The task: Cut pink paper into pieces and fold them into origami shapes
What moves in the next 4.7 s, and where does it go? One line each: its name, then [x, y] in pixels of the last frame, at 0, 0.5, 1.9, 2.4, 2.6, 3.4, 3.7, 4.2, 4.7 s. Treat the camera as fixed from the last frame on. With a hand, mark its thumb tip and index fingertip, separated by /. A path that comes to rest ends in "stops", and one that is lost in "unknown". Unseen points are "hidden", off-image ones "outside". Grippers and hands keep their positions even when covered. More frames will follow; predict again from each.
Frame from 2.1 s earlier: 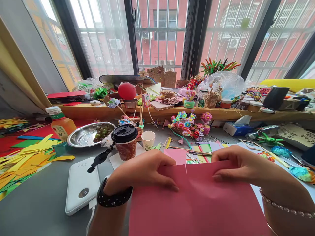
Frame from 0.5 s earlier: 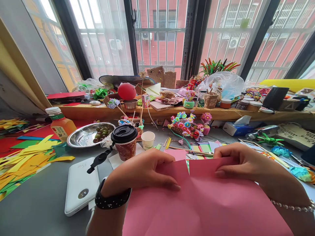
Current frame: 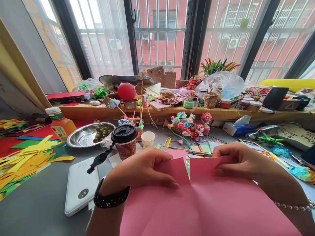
pink paper piece: [234, 198] [235, 197] [212, 129] [213, 128] [213, 129] [209, 127] [220, 122] [198, 129] [200, 130]
pink paper piece: [160, 199] [161, 198] [164, 129] [164, 129] [164, 129] [162, 126] [173, 112] [151, 122] [152, 125]
left hand: [182, 187]/[173, 181] [181, 183]/[177, 176] [165, 131]/[162, 130] [165, 131]/[161, 128] [165, 131]/[161, 128] [162, 127]/[160, 125] [153, 120]/[161, 115] [171, 130]/[163, 118] [171, 131]/[160, 118]
right hand: [216, 177]/[223, 171] [215, 168]/[216, 165] [214, 130]/[212, 128] [214, 129]/[212, 128] [214, 129]/[212, 128] [212, 129]/[210, 126] [216, 128]/[218, 122] [199, 135]/[200, 130] [197, 135]/[196, 130]

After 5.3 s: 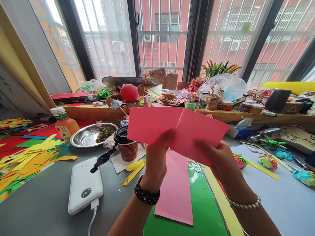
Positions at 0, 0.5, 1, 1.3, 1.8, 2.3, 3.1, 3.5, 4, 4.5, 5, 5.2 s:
pink paper piece: [198, 135] [198, 136] [197, 136] [196, 136] [196, 136] [195, 137] [200, 135] [200, 130] [201, 130] [200, 132] [199, 130] [203, 129]
pink paper piece: [154, 126] [153, 123] [152, 123] [153, 122] [153, 123] [153, 122] [159, 120] [155, 121] [157, 126] [151, 126] [156, 122] [155, 122]
left hand: [173, 131]/[166, 122] [171, 131]/[162, 123] [170, 130]/[158, 121] [170, 130]/[159, 120] [170, 131]/[160, 121] [170, 131]/[161, 121] [174, 132]/[171, 126] [172, 132]/[167, 123] [172, 132]/[166, 122] [171, 133]/[162, 121] [173, 133]/[171, 128] [173, 134]/[169, 128]

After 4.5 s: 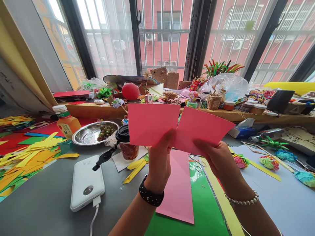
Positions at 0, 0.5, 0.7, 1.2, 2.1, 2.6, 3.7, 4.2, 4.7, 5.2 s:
pink paper piece: [202, 131] [201, 130] [205, 129] [207, 127] [213, 126] [221, 122] [179, 155] [176, 159] [172, 157] [185, 172]
pink paper piece: [153, 125] [158, 121] [157, 121] [158, 120] [162, 131] [164, 137] [168, 158] stops
left hand: [173, 132]/[164, 120] [175, 132]/[172, 127] [175, 133]/[170, 127] [176, 131]/[176, 129] unknown
right hand: [195, 141]/[194, 135] [198, 140]/[198, 134] [197, 140]/[197, 135] [199, 138]/[201, 134] [201, 138]/[201, 135] [212, 132]/[214, 130] [183, 158]/[182, 162] [189, 163]/[181, 148] [181, 171]/[173, 154] [186, 156]/[181, 154]

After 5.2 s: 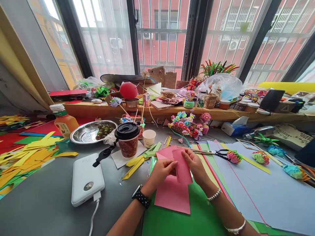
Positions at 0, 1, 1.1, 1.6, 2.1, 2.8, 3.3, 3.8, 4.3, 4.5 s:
pink paper piece: [182, 166] [179, 164] [180, 164] [180, 165] [181, 168] [176, 160] [176, 160] [176, 177] [174, 168] [173, 166]
left hand: [179, 163]/[179, 170] [177, 161]/[177, 168] [177, 161]/[176, 170] [177, 161]/[177, 167] [178, 163]/[179, 166] [172, 157]/[174, 157] [174, 160]/[173, 161] [176, 168]/[177, 169] [171, 161]/[172, 164] [171, 161]/[171, 164]
right hand: [183, 152]/[178, 150] [182, 156]/[180, 157] [182, 157]/[181, 158] [181, 156]/[181, 159] [182, 155]/[181, 157] [179, 161]/[180, 163] [181, 158]/[180, 160] [178, 167]/[177, 171] [186, 157]/[185, 160] [187, 152]/[184, 154]

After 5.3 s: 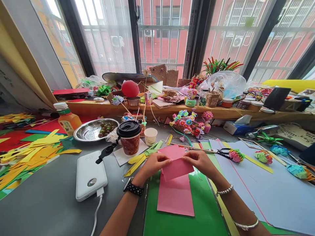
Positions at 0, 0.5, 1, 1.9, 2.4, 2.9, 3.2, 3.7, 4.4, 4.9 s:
pink paper piece: [178, 168] [181, 162] [180, 171] [177, 168] [183, 163] [175, 163] [177, 167] [182, 163] [178, 165] [181, 160]
left hand: [171, 160]/[172, 164] [168, 154]/[169, 159] [176, 163]/[178, 166] [174, 160]/[175, 164] [167, 152]/[169, 152] [169, 155]/[171, 159] [174, 159]/[178, 162] [166, 150]/[168, 149] [173, 157]/[175, 160] [163, 148]/[165, 147]
right hand: [183, 157]/[182, 161] [188, 153]/[187, 157] [180, 162]/[178, 166] [180, 160]/[179, 163] [185, 156]/[184, 159] [188, 151]/[187, 154] [180, 159]/[177, 161] [184, 155]/[182, 158] stops

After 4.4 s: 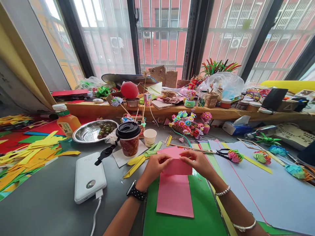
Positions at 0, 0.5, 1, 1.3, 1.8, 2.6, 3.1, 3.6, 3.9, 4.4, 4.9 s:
left hand: [172, 158]/[174, 161] [162, 149]/[164, 148] [167, 155]/[169, 157] [169, 156]/[171, 159] [170, 158]/[172, 158] [165, 154]/[168, 156] [168, 155]/[170, 158] [167, 155]/[170, 158] [174, 160]/[177, 161] [173, 159]/[176, 162] [170, 158]/[173, 160]
right hand: [182, 157]/[180, 157] [183, 157]/[181, 159] [188, 151]/[186, 153] [182, 157]/[180, 159] [181, 158]/[179, 161] [186, 153]/[183, 156] [189, 151]/[186, 152] [183, 157]/[181, 159] [180, 159]/[178, 161] stops

